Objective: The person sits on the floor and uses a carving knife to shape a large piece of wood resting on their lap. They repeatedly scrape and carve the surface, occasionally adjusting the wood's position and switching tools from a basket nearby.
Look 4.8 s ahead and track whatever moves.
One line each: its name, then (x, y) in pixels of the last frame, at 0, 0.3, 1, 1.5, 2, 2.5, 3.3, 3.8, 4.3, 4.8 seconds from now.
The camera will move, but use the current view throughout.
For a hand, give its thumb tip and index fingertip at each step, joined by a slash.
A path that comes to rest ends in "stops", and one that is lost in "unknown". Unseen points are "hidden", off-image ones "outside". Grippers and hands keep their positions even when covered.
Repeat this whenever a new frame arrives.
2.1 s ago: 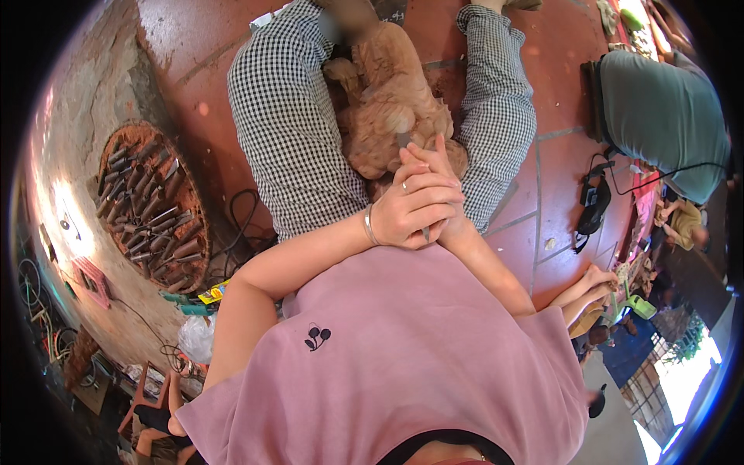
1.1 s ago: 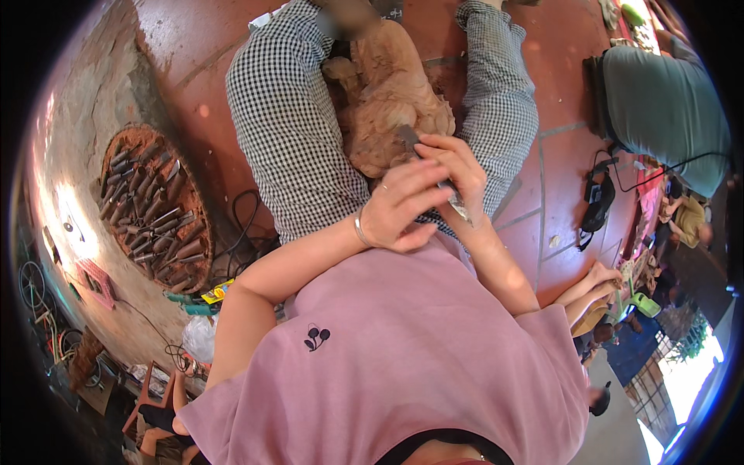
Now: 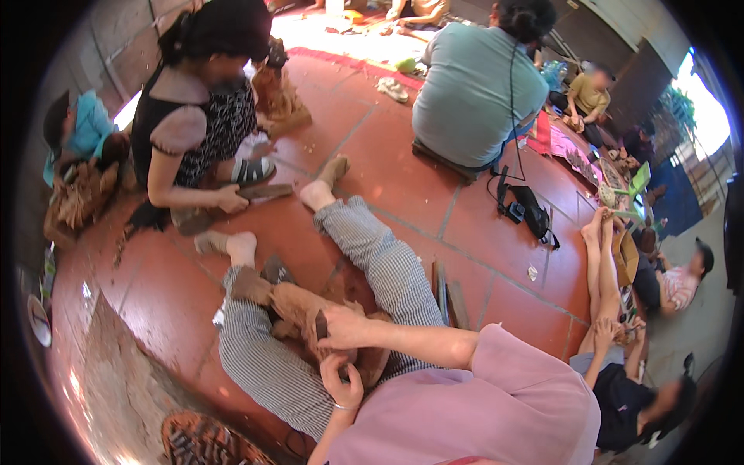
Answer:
flat metal carving knife: (322, 329) (301, 323) (290, 309) (316, 302) (343, 299) (349, 278) (372, 273) (355, 285) (334, 281) (364, 296)
left hand: (350, 366)/(344, 359) (344, 363)/(340, 357) (342, 360)/(341, 355) (343, 360)/(341, 355) (343, 356)/(338, 350) (367, 335)/(364, 327) (299, 347)/(282, 338) (320, 332)/(302, 322) stops
right hand: (321, 342)/(322, 330) (312, 345)/(313, 326) (305, 340)/(313, 323) (308, 320)/(315, 316) (325, 303)/(324, 307) (333, 281)/(333, 284) (343, 279)/(341, 282) (339, 314)/(339, 307) (332, 308)/(341, 298) (341, 310)/(344, 303)

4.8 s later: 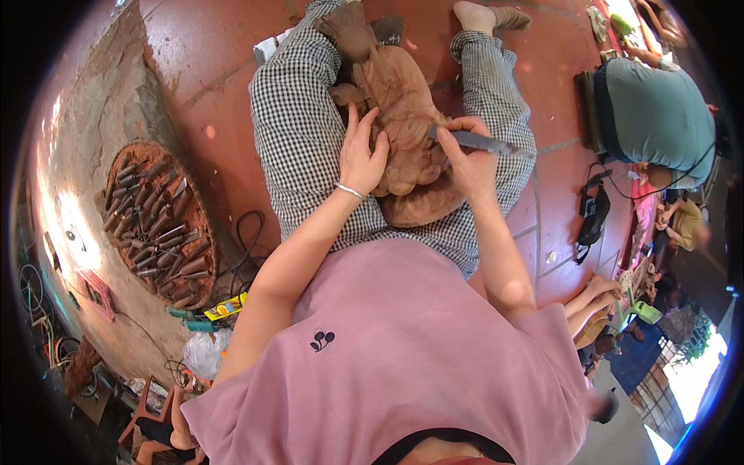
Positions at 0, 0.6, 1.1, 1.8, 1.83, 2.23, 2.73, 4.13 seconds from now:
flat metal carving knife: (477, 142) (460, 169) (466, 166) (421, 143) (415, 145) (401, 130) (423, 105) (445, 141)
carved wooden statue: (401, 120) (401, 123) (400, 123) (399, 118) (396, 116) (391, 114) hidden (385, 119)
right hand: (441, 131)/(448, 128) (431, 150)/(432, 142) (430, 149)/(432, 144) (411, 146)/(416, 138) (408, 146)/(412, 137) (405, 137)/(412, 127) (412, 129)/(423, 124) (420, 128)/(420, 126)

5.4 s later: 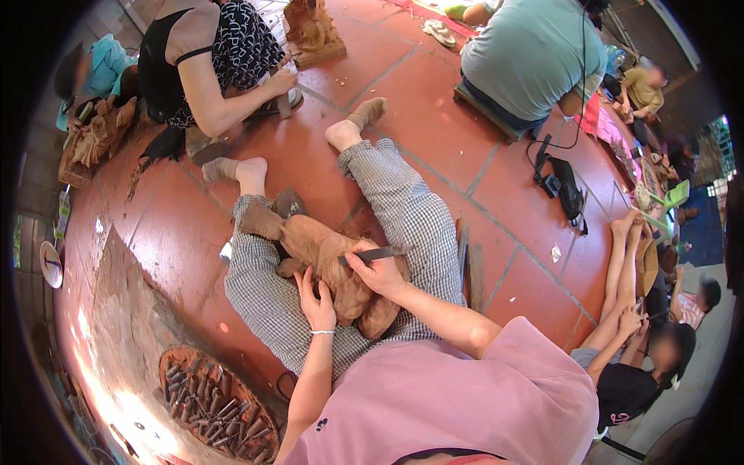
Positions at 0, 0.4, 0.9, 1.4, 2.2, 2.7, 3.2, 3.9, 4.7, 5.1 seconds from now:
flat metal carving knife: (373, 255) (376, 255) (365, 249) (346, 223) (355, 216) (334, 222) (325, 225) (323, 235) (309, 245) (317, 242)
right hand: (348, 257)/(349, 258) (348, 256)/(351, 257) (345, 260)/(346, 257) (335, 254)/(346, 248) (342, 243)/(347, 240) (332, 248)/(336, 246) (328, 247)/(334, 243) (335, 259)/(336, 254) (330, 262)/(328, 258) (329, 257)/(326, 255)

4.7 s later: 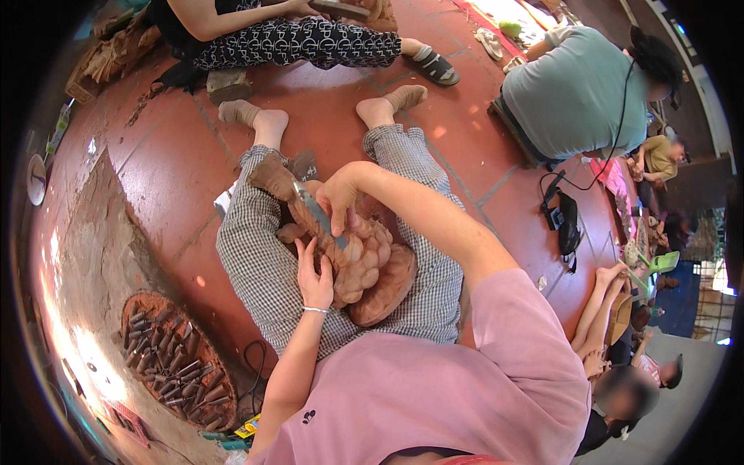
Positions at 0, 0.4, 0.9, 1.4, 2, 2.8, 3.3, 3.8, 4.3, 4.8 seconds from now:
flat metal carving knife: (319, 214) (328, 213) (351, 193) (330, 200) (336, 200) (333, 209) (326, 209) (328, 223) (323, 209) (337, 208)
right hand: (337, 237)/(334, 232) (338, 231)/(333, 229) (359, 229)/(356, 218) (344, 231)/(339, 228) (350, 231)/(344, 231) (348, 234)/(344, 229) (342, 233)/(345, 224) (347, 237)/(348, 219) (337, 240)/(342, 229) (345, 235)/(347, 227)

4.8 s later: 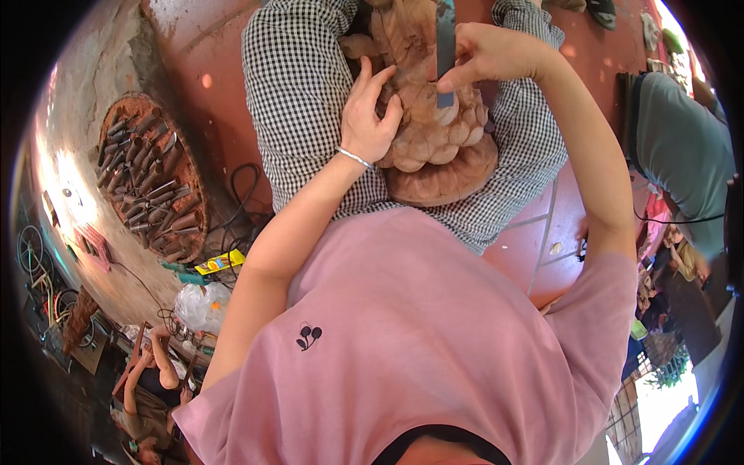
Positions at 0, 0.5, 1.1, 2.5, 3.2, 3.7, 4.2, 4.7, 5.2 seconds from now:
flat metal carving knife: (445, 49) (470, 45) (503, 79) (497, 75) (529, 115) (481, 157) (496, 158) (499, 144) (485, 161)
right hand: (441, 86)/(442, 77) (450, 62)/(444, 65) (469, 104)/(468, 96) (466, 94)/(464, 92) (483, 95)/(489, 93) (457, 134)/(460, 128) (459, 133)/(458, 125) (467, 125)/(466, 114) (464, 147)/(478, 145)

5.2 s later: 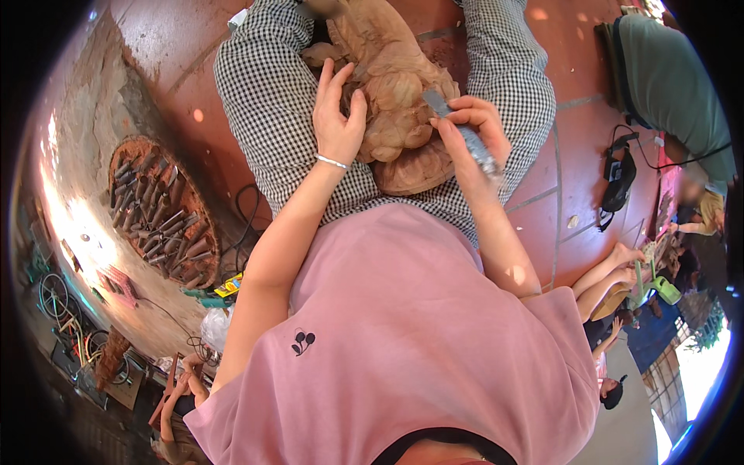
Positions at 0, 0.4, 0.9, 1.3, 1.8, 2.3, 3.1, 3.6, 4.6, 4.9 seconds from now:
flat metal carving knife: (463, 135) (440, 151) (427, 153) (431, 160) (447, 145) (457, 141) (463, 136) (463, 128) (502, 154) (449, 159)
carved wooden statue: (392, 81) (396, 81) (396, 81) (396, 81) (396, 81) (396, 81) (396, 81) (396, 81) (406, 86) (399, 85)
left hand: (357, 92)/(350, 65) (419, 156)/(432, 118) (408, 159)/(416, 114) (409, 160)/(420, 117) (417, 163)/(433, 116) (416, 160)/(437, 113) (416, 156)/(437, 110) (413, 154)/(436, 108) (395, 105)/(399, 71) (392, 118)/(389, 73)
right hand: (437, 125)/(452, 120) (424, 139)/(434, 138) (411, 138)/(423, 139) (415, 141)/(424, 143) (431, 135)/(437, 133) (438, 134)/(442, 128) (444, 132)/(445, 123) (444, 125)/(446, 118) (493, 133)/(484, 129) (432, 146)/(444, 142)

